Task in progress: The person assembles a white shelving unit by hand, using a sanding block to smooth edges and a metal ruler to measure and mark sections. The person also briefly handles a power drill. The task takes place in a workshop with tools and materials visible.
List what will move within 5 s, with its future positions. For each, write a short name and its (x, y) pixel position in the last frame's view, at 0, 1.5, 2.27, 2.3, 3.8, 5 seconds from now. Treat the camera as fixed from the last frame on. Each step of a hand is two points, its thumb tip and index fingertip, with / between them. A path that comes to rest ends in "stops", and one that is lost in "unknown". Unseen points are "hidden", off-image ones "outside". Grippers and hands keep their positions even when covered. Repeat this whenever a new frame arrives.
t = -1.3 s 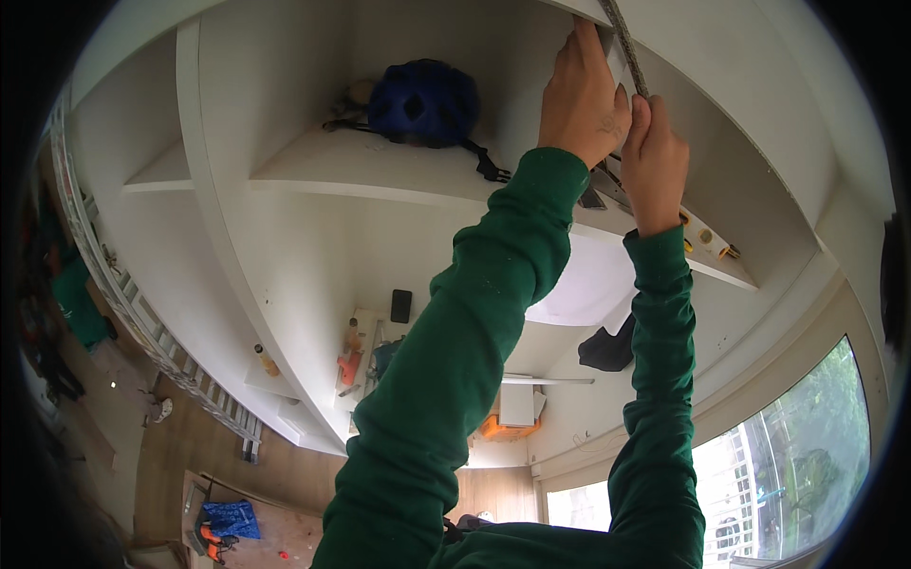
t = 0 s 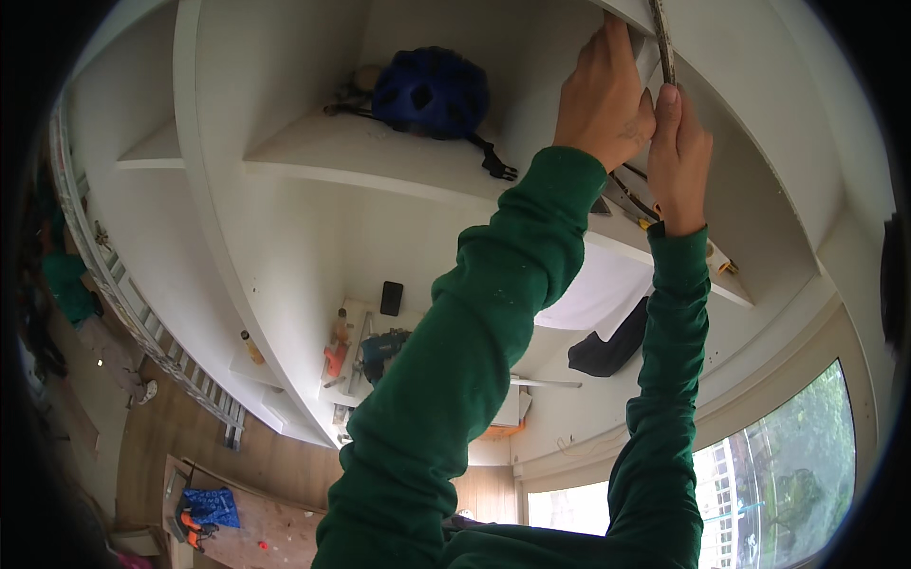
long flat metal file: (663, 40) (655, 39) (663, 64) (664, 63) (633, 55) (636, 76)
left hand: (643, 90)/(613, 11) (645, 93)/(588, 1) (646, 101)/(590, 5) (645, 102)/(590, 7) (633, 80)/(617, 25) (625, 62)/(599, 7)
right hand: (667, 94)/(656, 115) (665, 99)/(646, 116) (665, 109)/(649, 130) (666, 111)/(649, 131) (639, 100)/(636, 114) (641, 116)/(633, 132)

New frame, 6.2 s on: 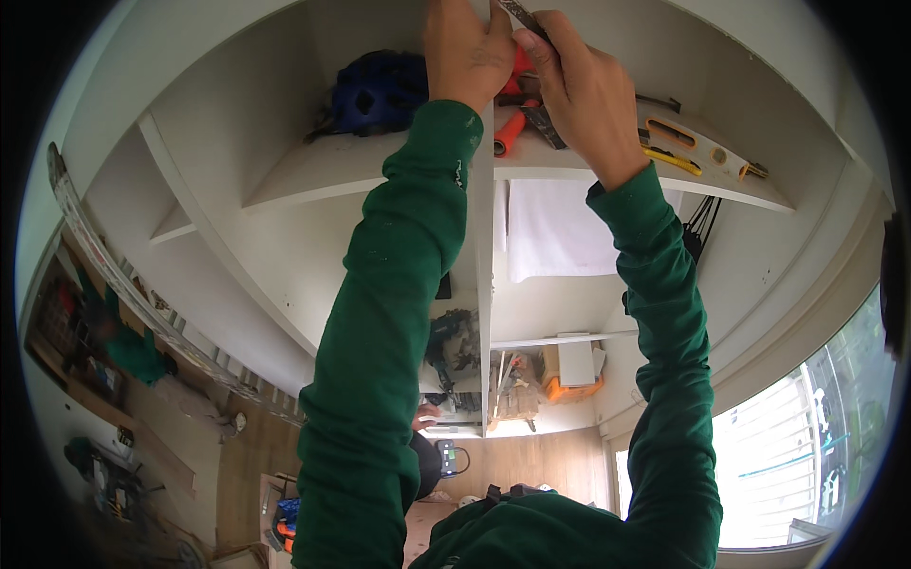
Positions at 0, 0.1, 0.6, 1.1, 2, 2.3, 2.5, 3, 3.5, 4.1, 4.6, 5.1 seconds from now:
long flat metal file: (520, 13) (514, 8) (512, 0) outside outside outside outside outside (645, 78) (576, 115) stops
left hand: (505, 6)/outside outside outside outside (489, 10)/outside (488, 9)/outside (492, 9)/outside (487, 6)/outside (500, 7)/outside outside outside outside
right hand: (526, 42)/(538, 45) (519, 32)/(532, 33) (511, 14)/(528, 27) outside/(522, 9) (520, 8)/(538, 23) (529, 14)/(545, 33) (533, 9)/(550, 29) (539, 11)/(556, 33) (669, 145)/(674, 154) (620, 135)/(628, 137) (614, 136)/(622, 140) (613, 136)/(620, 138)

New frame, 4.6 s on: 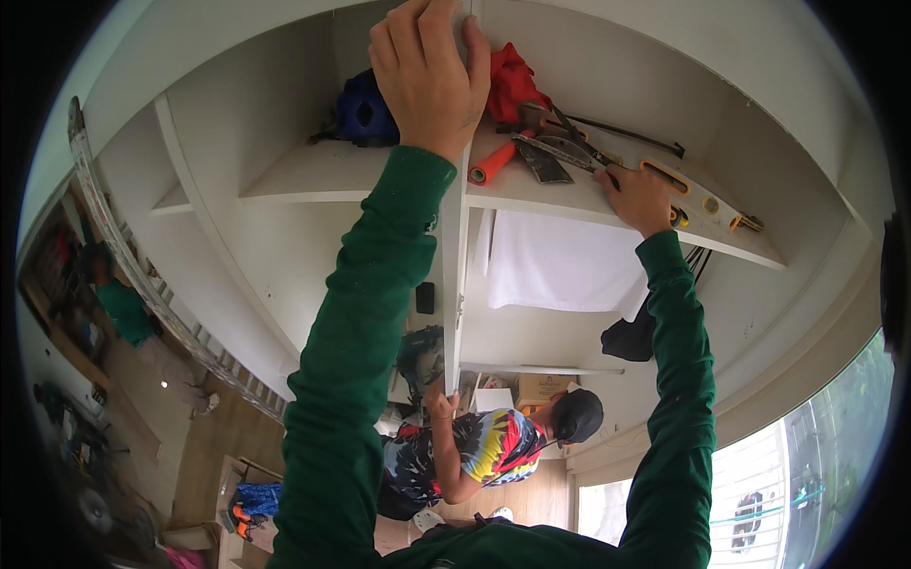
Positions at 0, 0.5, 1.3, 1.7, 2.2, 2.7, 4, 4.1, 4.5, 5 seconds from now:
long flat metal file: (557, 151) (560, 151) (561, 153) (604, 170) (435, 1) (460, 9) (491, 1) (487, 8) (503, 5) outside
left hand: (466, 23)/outside (460, 3)/outside (483, 59)/(438, 31) (491, 49)/(439, 5) (500, 32)/(467, 9) (502, 61)/(409, 12) (519, 72)/(416, 9) (520, 76)/(423, 10) (518, 75)/(417, 10) (528, 76)/(426, 8)
right hand: (599, 174)/(609, 179) (598, 174)/(607, 176) (606, 177)/(610, 177) (631, 205)/(640, 198) (504, 65)/(520, 75) (513, 62)/(534, 81) (515, 55)/(537, 77) (518, 62)/(540, 83) (528, 62)/(546, 84) (528, 41)/(547, 65)

